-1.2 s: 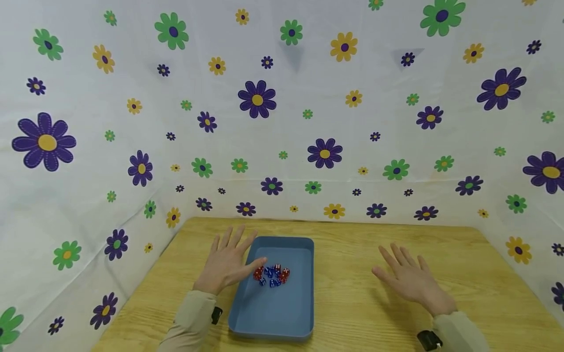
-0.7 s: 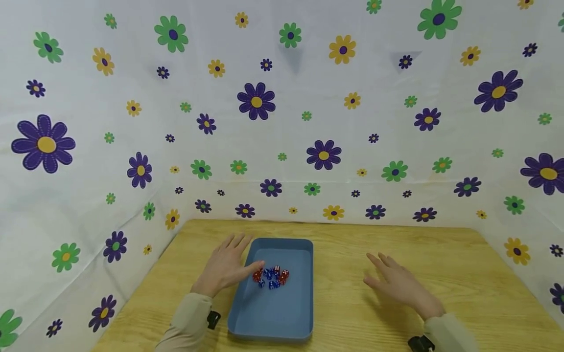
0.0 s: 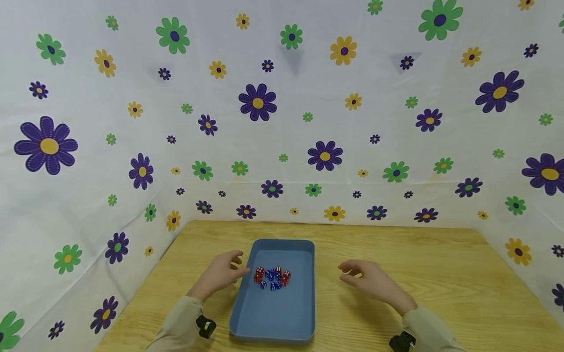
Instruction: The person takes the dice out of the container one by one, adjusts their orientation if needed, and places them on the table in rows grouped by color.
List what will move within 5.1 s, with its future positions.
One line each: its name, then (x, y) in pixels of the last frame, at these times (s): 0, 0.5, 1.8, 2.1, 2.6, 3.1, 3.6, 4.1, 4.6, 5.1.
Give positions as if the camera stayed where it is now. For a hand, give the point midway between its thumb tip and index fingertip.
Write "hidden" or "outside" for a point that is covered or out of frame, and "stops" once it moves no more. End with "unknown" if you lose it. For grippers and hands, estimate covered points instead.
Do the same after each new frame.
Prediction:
red die: (287, 275) (287, 275) (287, 275) (287, 275) (287, 273) (284, 270) (290, 256) (310, 250) (324, 254) (329, 256)
left hand: (239, 256) (239, 267) stops
right hand: (327, 266) (312, 260) (278, 267) (279, 269) (278, 270) (274, 267) (280, 254) (298, 248) (313, 251) (318, 254)

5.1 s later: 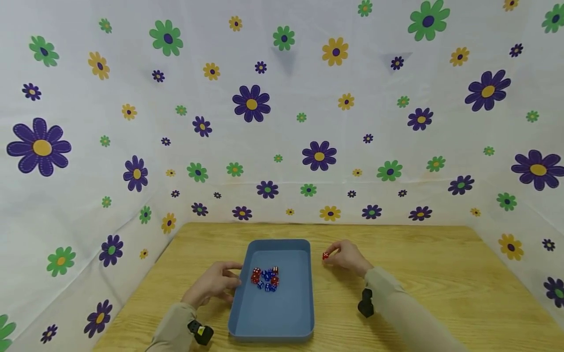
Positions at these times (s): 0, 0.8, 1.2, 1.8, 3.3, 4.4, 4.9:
right hand: (314, 254) (314, 255) (316, 253) (299, 239) (266, 261) (263, 274) (261, 271)

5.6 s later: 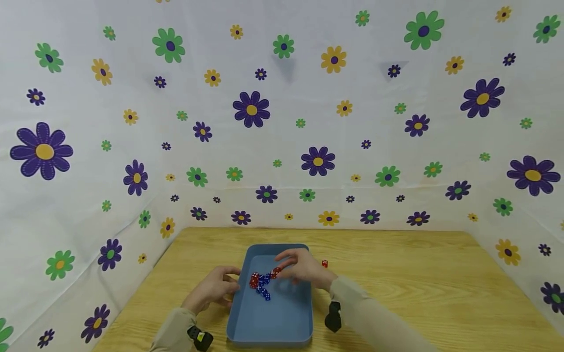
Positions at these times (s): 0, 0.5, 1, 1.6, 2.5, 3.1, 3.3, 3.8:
red die: (276, 272) (291, 265) (306, 261) (327, 257) (343, 263) stops
right hand: (269, 263) (280, 257) (296, 251) (315, 249) (330, 256) (330, 257) (330, 256) (341, 259)

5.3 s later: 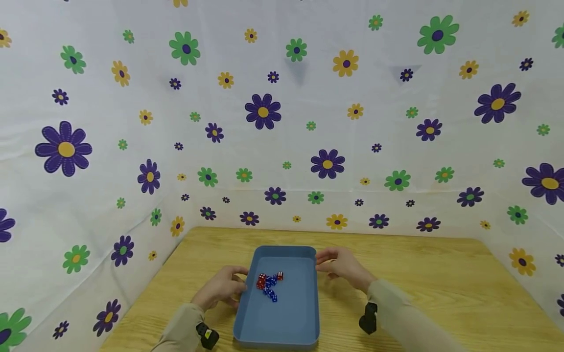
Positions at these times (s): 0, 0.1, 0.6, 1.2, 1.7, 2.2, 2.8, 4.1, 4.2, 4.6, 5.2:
red die: (279, 276) (279, 276) (279, 276) (279, 276) (280, 275) (280, 275) (281, 273) (301, 257) (304, 258) (318, 260) (335, 262)
right hand: (305, 257) (302, 254) (284, 250) (275, 258) (273, 264) (271, 267) (273, 265) (291, 252) (293, 252) (306, 254) (323, 255)

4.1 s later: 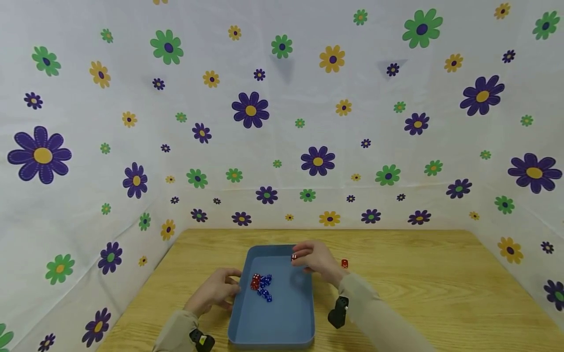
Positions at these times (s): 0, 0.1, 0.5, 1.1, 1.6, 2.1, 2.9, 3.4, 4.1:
red die: (294, 256) (297, 257) (312, 258) (329, 259) (345, 255) (357, 255) (363, 262) stops
right hand: (283, 251) (286, 251) (299, 252) (316, 252) (332, 248) (343, 249) (348, 257) stops

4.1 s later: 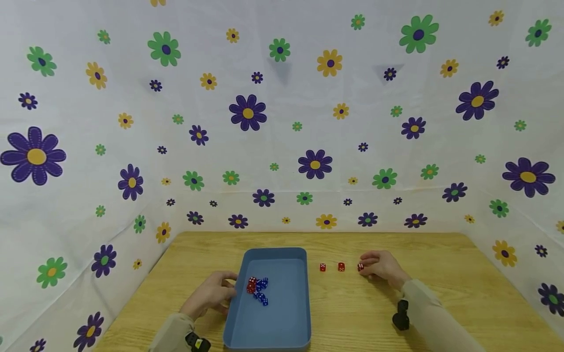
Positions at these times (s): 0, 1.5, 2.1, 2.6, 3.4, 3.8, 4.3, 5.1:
right hand: (347, 260) (315, 267) (283, 258) (261, 257) (244, 280) (242, 278) (238, 276) (236, 278)

